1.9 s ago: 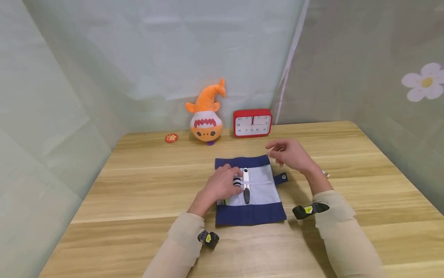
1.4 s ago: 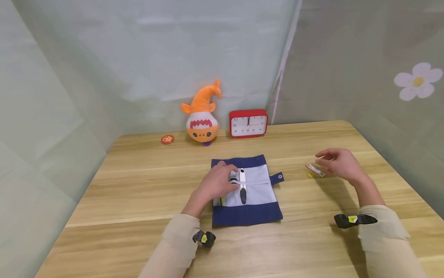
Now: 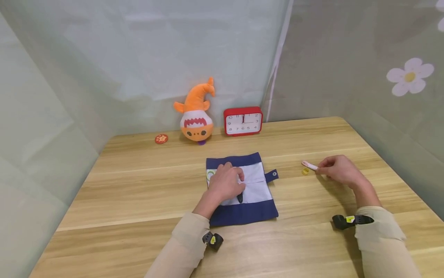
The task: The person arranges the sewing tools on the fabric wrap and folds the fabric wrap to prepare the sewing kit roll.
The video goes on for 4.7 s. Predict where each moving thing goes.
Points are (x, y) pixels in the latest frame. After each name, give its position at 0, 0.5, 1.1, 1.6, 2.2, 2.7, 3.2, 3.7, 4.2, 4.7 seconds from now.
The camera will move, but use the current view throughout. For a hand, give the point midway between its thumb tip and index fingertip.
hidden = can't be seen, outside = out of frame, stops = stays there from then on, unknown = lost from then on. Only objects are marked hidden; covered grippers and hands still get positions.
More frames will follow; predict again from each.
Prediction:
small pink and white needle pack: (311, 166) (303, 158) (267, 153) (251, 167) (249, 171) (248, 172) (247, 173) (246, 176) (245, 181) (246, 183)
right hand: (310, 170) (303, 161) (265, 147) (247, 158) (244, 163) (243, 164) (240, 166) (238, 169) (237, 172) (238, 174)

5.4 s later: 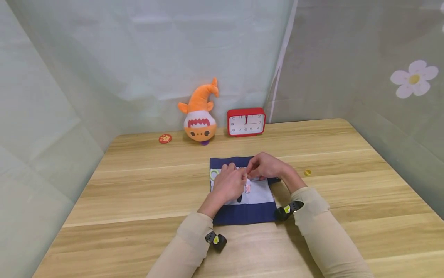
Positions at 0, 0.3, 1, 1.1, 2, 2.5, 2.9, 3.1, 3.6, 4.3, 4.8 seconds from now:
gold thimble ring: (308, 172) (308, 172) (308, 172) (308, 172) (308, 172) (308, 172) (307, 172) (307, 171) (307, 172) (287, 160) (261, 168)
left hand: (237, 182) (237, 182) (238, 183) (238, 183) (242, 182) (246, 183) (247, 183) (248, 183) (250, 182) stops
right hand: (240, 176) (240, 177) (260, 157) (267, 156) (305, 171) (303, 173) (301, 174) (300, 174) (300, 174) (279, 161) (255, 169)

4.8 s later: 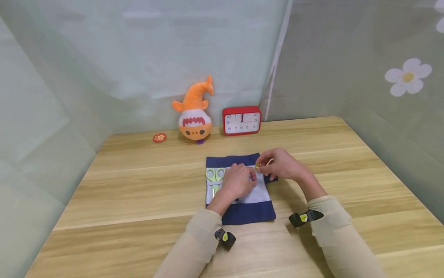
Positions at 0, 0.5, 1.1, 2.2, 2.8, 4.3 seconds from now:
gold thimble ring: (257, 168) (259, 173) (258, 174) (258, 179) stops
right hand: (251, 169) (252, 174) (251, 175) (250, 182) stops

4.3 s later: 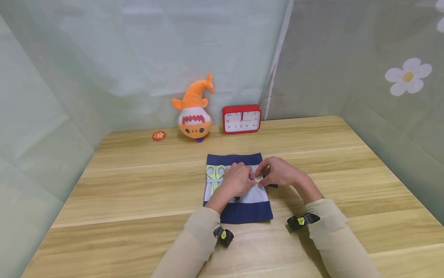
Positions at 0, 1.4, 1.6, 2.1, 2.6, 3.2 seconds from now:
left hand: (246, 183) (247, 183) (246, 184) (246, 178) (209, 156) (203, 160)
right hand: (251, 182) (251, 183) (251, 183) (257, 179) (258, 214) (259, 218)

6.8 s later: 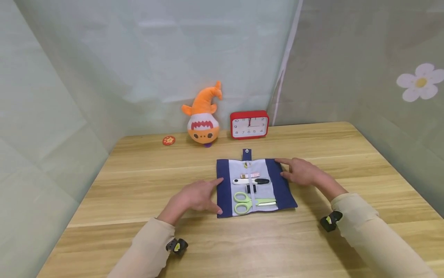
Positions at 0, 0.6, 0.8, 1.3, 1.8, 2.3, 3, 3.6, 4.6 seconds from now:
navy fabric tool wrap: (254, 187) (254, 186) (254, 186) (253, 185) (252, 179) (252, 176) stops
left hand: (215, 196) (213, 201) (213, 206) (215, 208) (213, 201) (211, 190) (209, 185) (211, 186) (217, 184)
right hand: (271, 167) (273, 176) (275, 193) (280, 202) (280, 188) (283, 185) (280, 180) (276, 178) (275, 179)

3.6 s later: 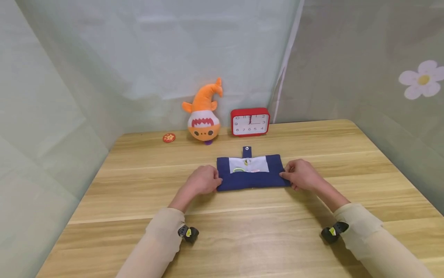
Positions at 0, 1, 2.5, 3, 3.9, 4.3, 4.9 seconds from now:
navy fabric tool wrap: (253, 174) (252, 173) (252, 170) (252, 165) stops
left hand: (211, 184) (217, 181) (215, 178) (214, 169) (223, 165) stops
right hand: (276, 176) (276, 177) (276, 174) (271, 160) stops

